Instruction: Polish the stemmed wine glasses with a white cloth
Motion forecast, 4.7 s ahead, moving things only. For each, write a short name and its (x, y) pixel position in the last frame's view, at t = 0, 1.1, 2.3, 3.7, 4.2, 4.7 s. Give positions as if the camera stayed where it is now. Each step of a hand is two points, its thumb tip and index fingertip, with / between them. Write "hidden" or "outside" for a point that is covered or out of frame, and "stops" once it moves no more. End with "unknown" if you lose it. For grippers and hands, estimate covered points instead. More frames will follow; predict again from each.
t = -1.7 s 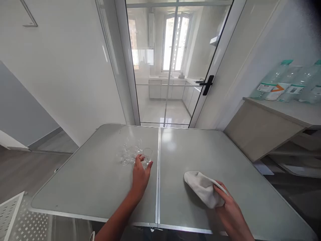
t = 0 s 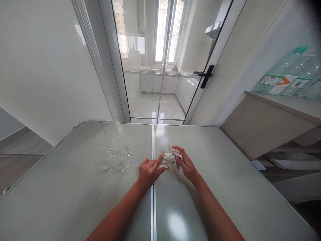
white cloth: (172, 157) (171, 158) (183, 149) (174, 159) (173, 151) (173, 159)
left hand: (165, 167)/(163, 155) (167, 168)/(163, 155) (165, 163)/(159, 150) (163, 167)/(161, 172) (156, 160)/(158, 164) (165, 168)/(162, 172)
right hand: (176, 157)/(172, 148) (178, 155)/(174, 152) (191, 146)/(189, 143) (179, 149)/(168, 152) (162, 163)/(161, 151) (168, 158)/(165, 162)

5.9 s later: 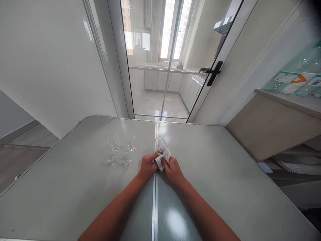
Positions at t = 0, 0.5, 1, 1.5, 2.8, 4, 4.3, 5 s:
white cloth: (164, 159) (164, 167) (166, 157) (164, 164) (165, 163) (174, 152) stops
clear stemmed wine glass: (160, 149) (158, 150) (156, 152) (154, 152) (155, 152) (160, 159) stops
left hand: (159, 159)/(162, 161) (153, 153)/(159, 147) (160, 157)/(156, 145) (156, 159)/(157, 146) (154, 160)/(156, 145) (167, 169)/(160, 153) stops
right hand: (161, 158)/(160, 160) (164, 164)/(167, 167) (161, 160)/(162, 160) (160, 165)/(161, 165) (163, 162)/(161, 160) (169, 152)/(167, 150) (170, 153)/(172, 152) (168, 154)/(168, 154)

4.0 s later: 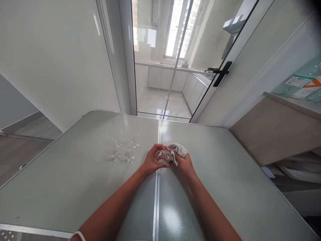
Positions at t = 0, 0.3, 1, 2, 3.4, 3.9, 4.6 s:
white cloth: (177, 151) (178, 152) (176, 153) (179, 157) (185, 153) stops
clear stemmed wine glass: (162, 157) (164, 158) (164, 157) (164, 154) (188, 143) stops
left hand: (170, 168)/(164, 151) (171, 168)/(164, 152) (171, 168)/(164, 151) (170, 164)/(163, 146) (146, 149)/(150, 144) (134, 147)/(139, 142) (130, 148)/(139, 143)
right hand: (172, 151)/(171, 149) (173, 151)/(175, 151) (171, 153)/(170, 152) (174, 158)/(174, 160) (184, 148)/(186, 148) stops

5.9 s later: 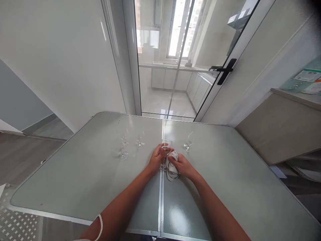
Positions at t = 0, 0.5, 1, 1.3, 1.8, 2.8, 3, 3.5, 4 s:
white cloth: (173, 165) (185, 154) (177, 152) (176, 155) (175, 155) (177, 153) (176, 152) (176, 151) (178, 151)
clear stemmed wine glass: (165, 151) (168, 149) (170, 152) (171, 156) (170, 156) (172, 155) (171, 154) (172, 153) (174, 153)
left hand: (163, 147)/(168, 145) (171, 156)/(167, 143) (170, 158)/(171, 147) (174, 164)/(173, 149) (173, 163)/(172, 149) (174, 160)/(173, 148) stops
right hand: (169, 155)/(168, 161) (190, 145)/(182, 142) (178, 153)/(176, 141) (180, 153)/(174, 145) (176, 153)/(172, 143) (182, 146)/(177, 140) (182, 149)/(176, 141) stops

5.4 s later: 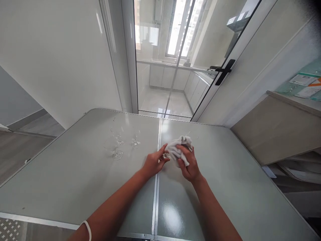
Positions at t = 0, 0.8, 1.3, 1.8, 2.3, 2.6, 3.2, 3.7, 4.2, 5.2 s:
white cloth: (179, 149) (182, 147) (180, 148) (176, 150) (172, 152) (170, 154) (176, 149) (173, 151) (176, 154) (184, 160)
clear stemmed wine glass: (169, 152) (166, 147) (167, 149) (167, 151) (169, 151) (169, 152) (166, 149) (169, 151) (169, 150) (177, 163)
left hand: (169, 159)/(167, 145) (165, 155)/(157, 155) (165, 154)/(156, 153) (170, 164)/(163, 160) (169, 163)/(166, 165) (169, 163)/(165, 167) (164, 154)/(156, 159) (168, 157)/(161, 161) (167, 155)/(159, 159) (170, 167)/(165, 169)
right hand: (179, 158)/(177, 145) (192, 146)/(187, 142) (195, 147)/(188, 146) unknown

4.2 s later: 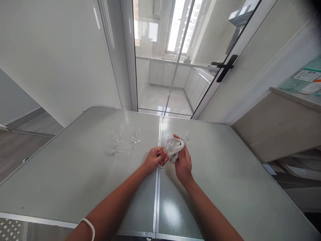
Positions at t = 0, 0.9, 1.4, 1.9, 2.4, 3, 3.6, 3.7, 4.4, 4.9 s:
white cloth: (178, 153) (185, 159) (175, 151) (165, 161) (171, 154) (164, 152) (164, 159) (164, 159) (164, 159) (170, 149)
clear stemmed wine glass: (170, 148) (178, 161) (170, 150) (170, 147) (169, 143) (164, 142) (164, 144) (163, 145) (161, 145) (157, 143)
left hand: (168, 153)/(160, 158) (171, 165)/(166, 167) (169, 154)/(162, 155) (167, 154)/(168, 154) (170, 154)/(169, 143) (166, 149)/(167, 148) (162, 147)/(166, 140) (161, 145)/(164, 140) (157, 146)/(160, 139) (161, 150)/(155, 137)

